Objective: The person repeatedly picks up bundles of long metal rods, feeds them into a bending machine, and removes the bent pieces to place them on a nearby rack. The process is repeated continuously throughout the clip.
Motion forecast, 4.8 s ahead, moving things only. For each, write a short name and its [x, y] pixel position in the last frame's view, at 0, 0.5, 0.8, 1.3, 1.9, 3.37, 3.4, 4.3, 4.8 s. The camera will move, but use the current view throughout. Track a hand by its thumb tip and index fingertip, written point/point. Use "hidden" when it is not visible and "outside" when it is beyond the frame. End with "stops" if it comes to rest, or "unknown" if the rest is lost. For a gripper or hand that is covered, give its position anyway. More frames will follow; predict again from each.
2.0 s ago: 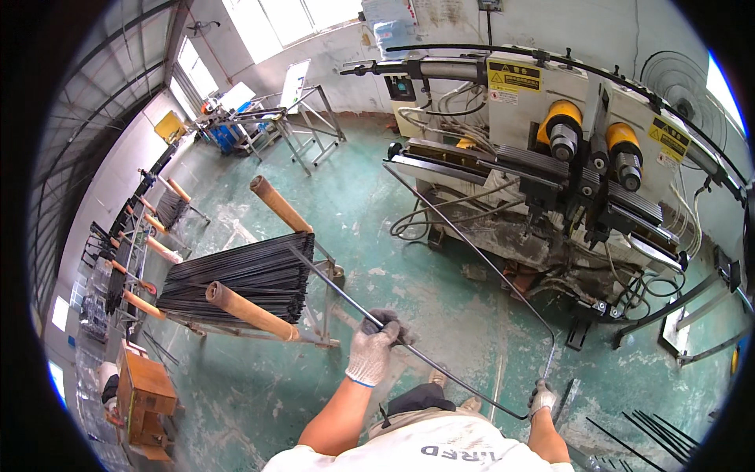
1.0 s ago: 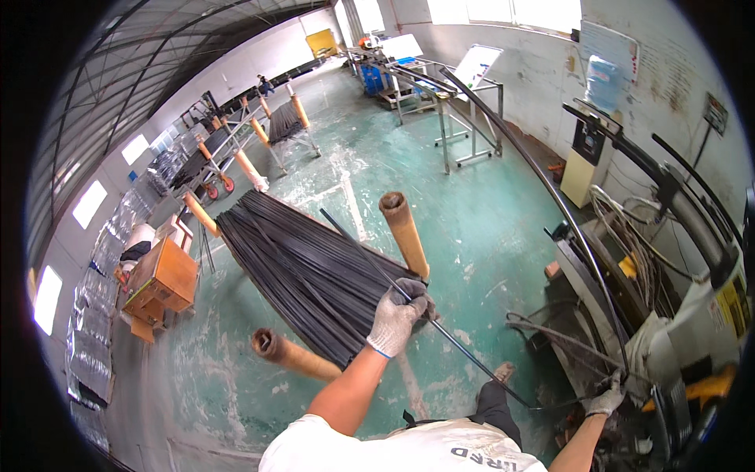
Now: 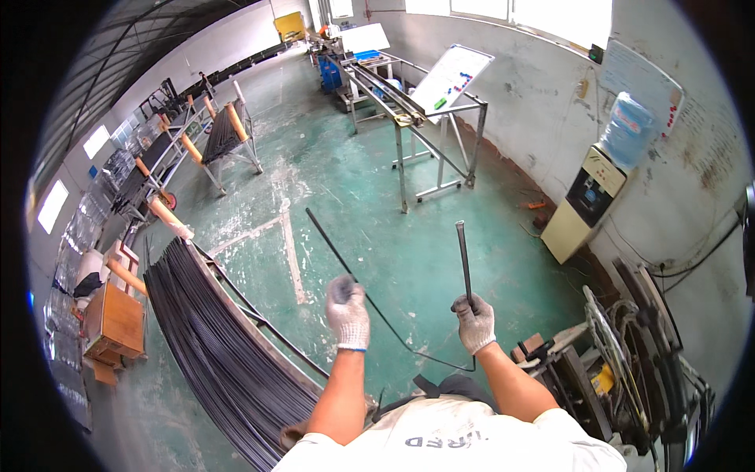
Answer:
U-shaped bent black metal rod: [439, 361] [417, 189] [389, 161] [337, 136] [318, 128] [310, 109] [312, 107] [301, 120] [301, 117]
left hand: [361, 286]/[351, 278] [413, 150]/[411, 150] [383, 127]/[381, 129] [334, 105]/[335, 107] [304, 119]/[303, 121] [307, 111]/[305, 115] [307, 110]/[306, 114] [297, 119]/[296, 122] [296, 118]/[295, 121]
right hand: [460, 302]/[457, 307] [415, 213]/[415, 216] [388, 184]/[386, 185] [334, 144]/[334, 144] [308, 110]/[307, 114] [346, 94]/[349, 96] [348, 92]/[350, 93] [384, 96]/[387, 101] [336, 93]/[341, 93]

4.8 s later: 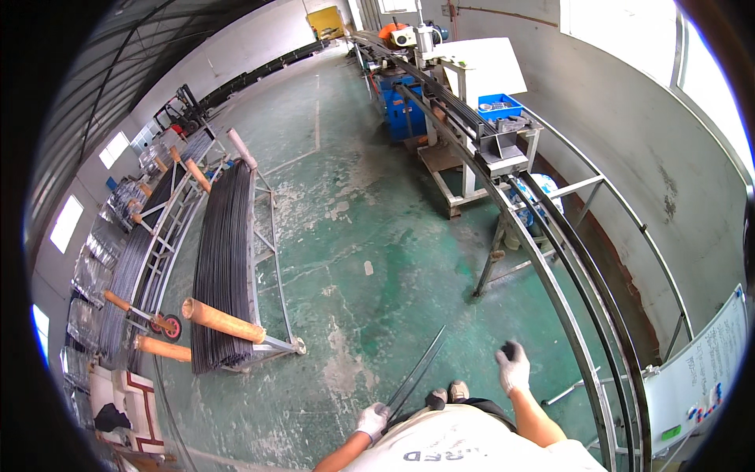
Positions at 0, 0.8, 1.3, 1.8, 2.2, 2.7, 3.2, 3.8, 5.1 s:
U-shaped bent black metal rod: [399, 392] [390, 412] [324, 432] [303, 436] [286, 424] [269, 389] [277, 390] [299, 399] [281, 395]
left hand: [388, 407]/[384, 406] [394, 428]/[394, 426] [330, 444]/[332, 443] [314, 450]/[318, 452] [298, 442]/[302, 444] [284, 417]/[288, 422] [284, 401]/[285, 404] [284, 426]/[285, 429] [282, 420]/[282, 422]
right hand: [503, 354]/[513, 343] [417, 323]/[411, 323] [313, 347]/[313, 346] [280, 362]/[280, 362] [259, 357]/[260, 357] [249, 355]/[253, 356] [272, 343]/[276, 344] [301, 364]/[312, 366] [282, 353]/[279, 360]

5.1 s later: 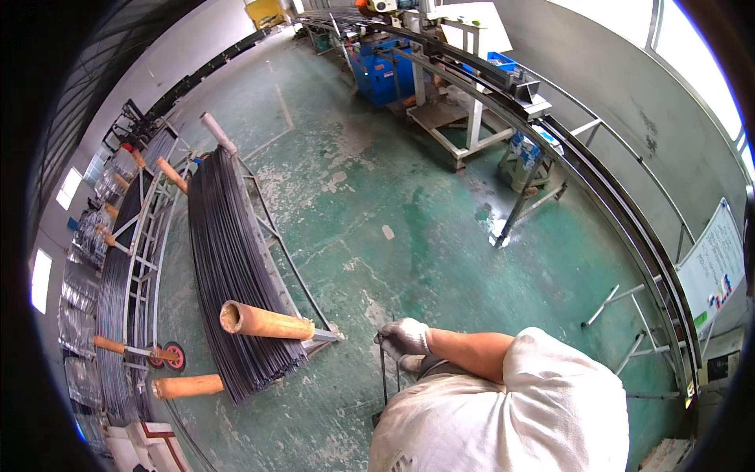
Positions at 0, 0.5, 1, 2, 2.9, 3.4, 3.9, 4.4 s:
U-shaped bent black metal rod: [385, 383] [386, 383] [381, 380] [433, 438] outside outside outside outside
left hand: [386, 414]/[382, 417] [388, 401]/[383, 405] [384, 401]/[380, 405] [445, 445]/[445, 444] [555, 468]/[556, 462] outside outside outside
right hand: [381, 330]/[379, 340] [384, 328]/[382, 338] [372, 323]/[375, 333] [346, 370]/[359, 376] [421, 444]/[416, 442] outside outside outside

